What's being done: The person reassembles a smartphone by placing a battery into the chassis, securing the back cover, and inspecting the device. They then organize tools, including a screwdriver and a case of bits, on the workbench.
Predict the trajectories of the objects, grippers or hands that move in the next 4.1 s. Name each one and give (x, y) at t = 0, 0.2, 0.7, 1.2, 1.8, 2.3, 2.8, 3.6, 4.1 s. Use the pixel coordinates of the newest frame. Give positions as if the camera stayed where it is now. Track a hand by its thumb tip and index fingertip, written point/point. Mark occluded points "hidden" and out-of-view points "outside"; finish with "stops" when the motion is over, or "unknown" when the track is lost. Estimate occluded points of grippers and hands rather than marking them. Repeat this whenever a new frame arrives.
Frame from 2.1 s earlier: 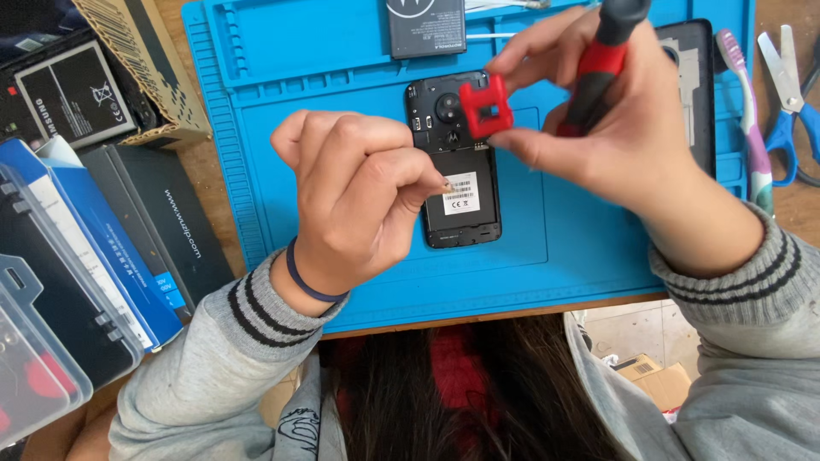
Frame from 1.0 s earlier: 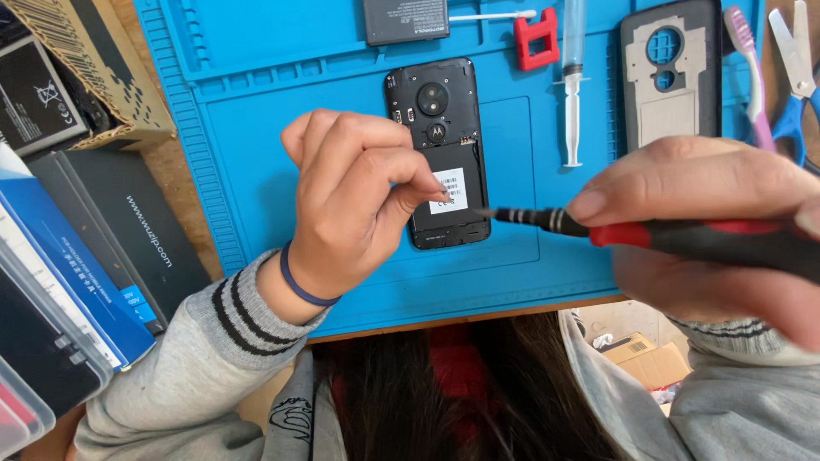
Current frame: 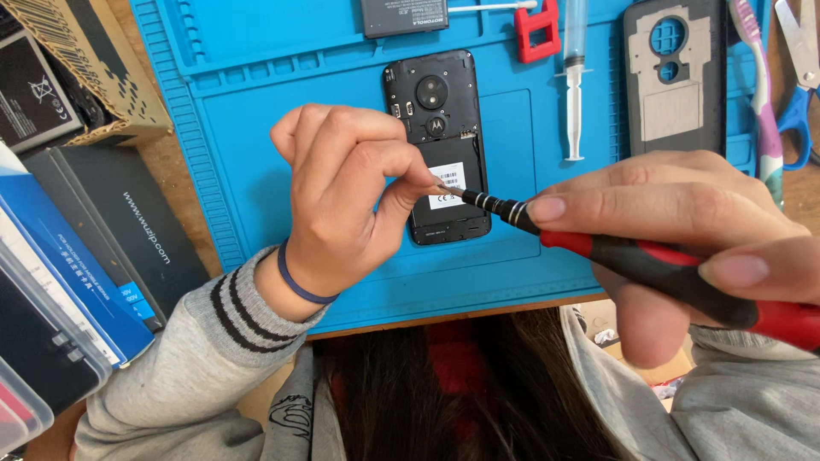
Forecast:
red and black precision screwdriver: (641, 262) (637, 266) (642, 267) (641, 260) (533, 272) (512, 271) hidden hidden hidden
left hand: (429, 158)/(425, 179) (429, 164)/(425, 177) (426, 170)/(421, 173) (433, 166)/(428, 153) (406, 154)/(411, 132) (408, 173)/(417, 138) (501, 354)/(533, 293) (473, 346)/(532, 318) (606, 353)/(557, 365)
right hand: (659, 295)/(544, 208) (659, 297)/(545, 215) (671, 289)/(548, 212) (717, 237)/(550, 204) (487, 333)/(541, 258) (468, 329)/(514, 252) (491, 260)/(485, 232) (476, 322)/(485, 277) (550, 310)/(568, 305)

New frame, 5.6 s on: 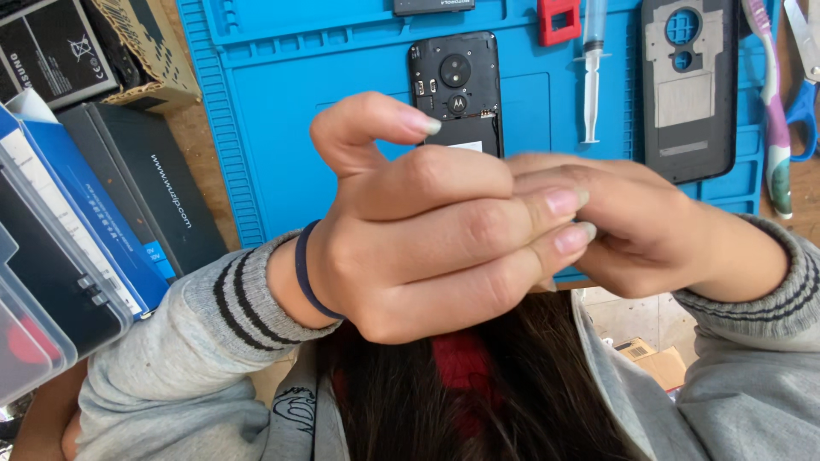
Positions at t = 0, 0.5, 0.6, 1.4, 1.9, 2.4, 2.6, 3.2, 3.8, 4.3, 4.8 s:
red and black precision screwdriver: hidden hidden hidden hidden hidden hidden hidden hidden (703, 2) outside (571, 129)
red magnetizer block: (559, 18) (559, 18) (559, 18) (559, 18) (559, 18) (559, 18) (559, 18) (559, 18) (559, 18) (569, 8) (508, 87)
left hand: (556, 218)/(560, 243) (573, 270)/(589, 288) (580, 292)/(610, 304) (545, 262)/(599, 261) (545, 252)/(603, 265) (550, 267)/(607, 263) (542, 258)/(603, 246) (493, 308)/(571, 194) (493, 240)/(530, 75) (538, 227)/(498, 40) (472, 85)/(488, 117)
right hand: (547, 232)/(504, 205) (551, 257)/(537, 254) (551, 278)/(556, 256) (514, 273)/(540, 280) (512, 267)/(563, 230) (542, 251)/(555, 231) (543, 257)/(532, 243) (549, 188)/(516, 185) (648, 22)/outside (569, 40)/outside (518, 128)/(548, 46)

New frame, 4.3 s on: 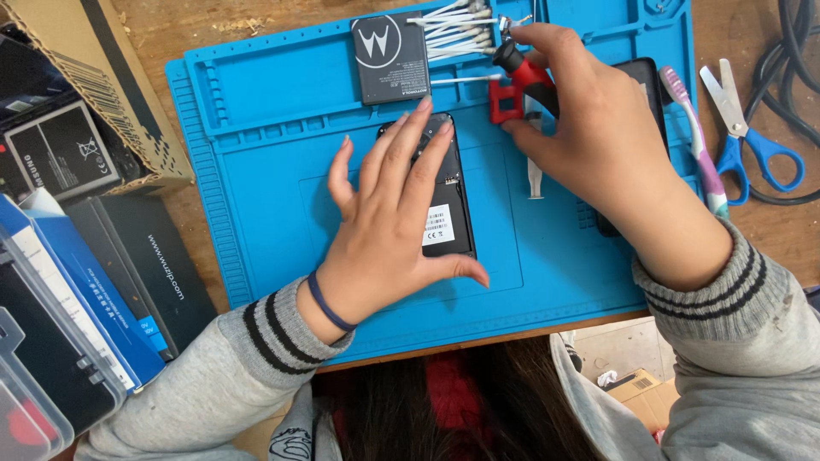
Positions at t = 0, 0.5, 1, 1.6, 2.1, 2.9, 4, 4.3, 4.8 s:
red and black precision screwdriver: (538, 87) (516, 202) (509, 219) (527, 200) (517, 178) (518, 152) (537, 139) (639, 154) (592, 224)
red magnetizer block: (506, 101) (458, 171) (460, 183) (457, 177) (456, 195) (455, 195) (502, 129) (505, 123) (505, 123)
left hand: (500, 285)/(447, 132) (425, 174)/(442, 198) (441, 183)/(440, 208) (438, 189)/(452, 201) (422, 202)/(442, 222) (455, 197)/(456, 188) (437, 193)/(440, 189) (433, 189)/(441, 188) (424, 181)/(437, 186)
right hand: (511, 123)/(521, 31) (473, 200)/(487, 137) (472, 220)/(493, 165) (477, 205)/(511, 148) (466, 211)/(504, 140) (474, 208)/(511, 144) (492, 167)/(536, 120) (650, 147)/(608, 162) (714, 296)/(683, 212)

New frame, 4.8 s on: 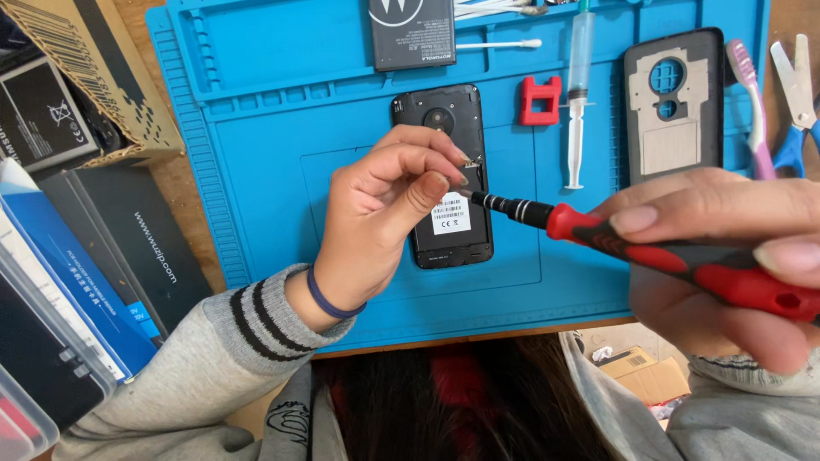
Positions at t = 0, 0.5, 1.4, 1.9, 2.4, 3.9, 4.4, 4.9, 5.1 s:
red and black precision screwdriver: (647, 246) (650, 240) (637, 230) (656, 273) (551, 306) hidden hidden hidden hidden
tiny screw: (455, 188) (455, 181) (451, 177) (496, 243) (478, 263) hidden hidden hidden hidden
left hand: (443, 175)/(457, 180) (444, 174)/(455, 177) (446, 177)/(456, 173) (391, 189)/(436, 117) (444, 168)/(443, 133) (548, 266)/(587, 274) (574, 302)/(581, 336) (572, 334)/(601, 358) (566, 330)/(595, 345)
right hand: (798, 353)/(777, 249) (785, 265)/(689, 212) (588, 253)/(569, 186) (626, 286)/(721, 234) (512, 319)/(575, 288) (530, 244)/(555, 256) (546, 328)/(554, 287) (540, 348)/(536, 306) (558, 305)/(550, 329)

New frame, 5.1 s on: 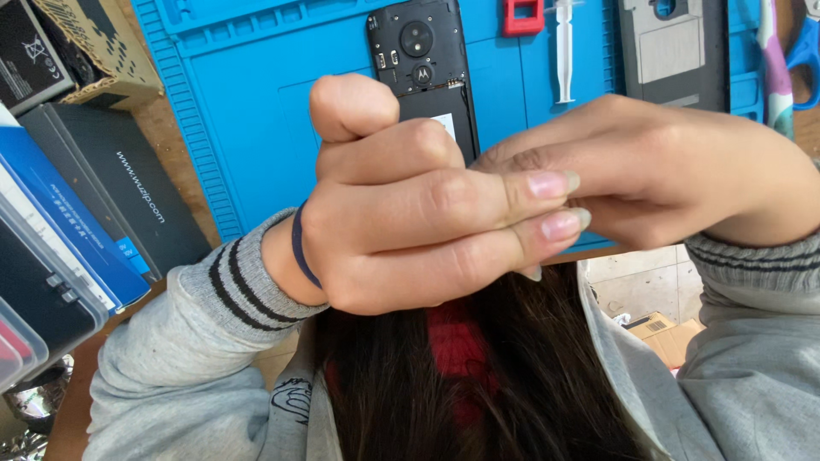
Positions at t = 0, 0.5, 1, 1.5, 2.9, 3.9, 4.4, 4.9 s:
left hand: (533, 198)/(566, 213) (539, 195)/(568, 190) (524, 217)/(589, 220) (533, 219)/(582, 209) (464, 167)/(517, 190) (489, 214)/(534, 213) (496, 199)/(517, 203) (513, 209)/(536, 208)
right hand: (534, 192)/(527, 222) (532, 177)/(518, 181) (530, 233)/(538, 182) (503, 264)/(526, 172) unknown

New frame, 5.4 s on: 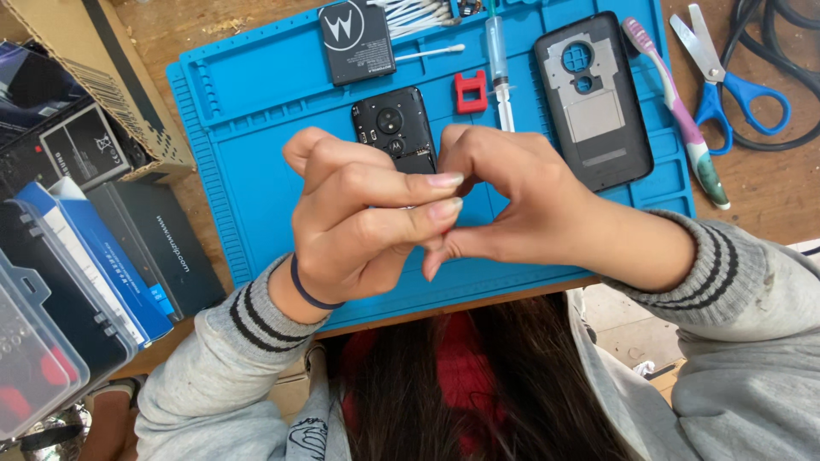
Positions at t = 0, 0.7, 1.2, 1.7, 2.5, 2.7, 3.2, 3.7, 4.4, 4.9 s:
red and black precision screwdriver: hidden (239, 181) (289, 161) (304, 184) (303, 191) stops
dark grey Motorola battery: (356, 41) (356, 41) (356, 41) (341, 35) (391, 283) (389, 237) (398, 206) (395, 190) (397, 183) (389, 179)
left hand: (437, 223)/(451, 210) (244, 276)/(235, 289) (294, 258)/(313, 261) (293, 270)/(315, 277) (363, 295)/(387, 280) (383, 251)/(397, 245) (397, 232)/(402, 230) (401, 219)/(401, 221) (391, 218)/(405, 210) (390, 216)/(404, 206)
right hand: (431, 278)/(459, 200) (534, 204)/(484, 185) (397, 124)/(400, 115) (378, 140)/(376, 71) (455, 261)/(457, 271) (438, 253)/(429, 241) (433, 234)/(430, 228) (431, 225)/(429, 221) (435, 214)/(426, 202) (439, 206)/(418, 189)

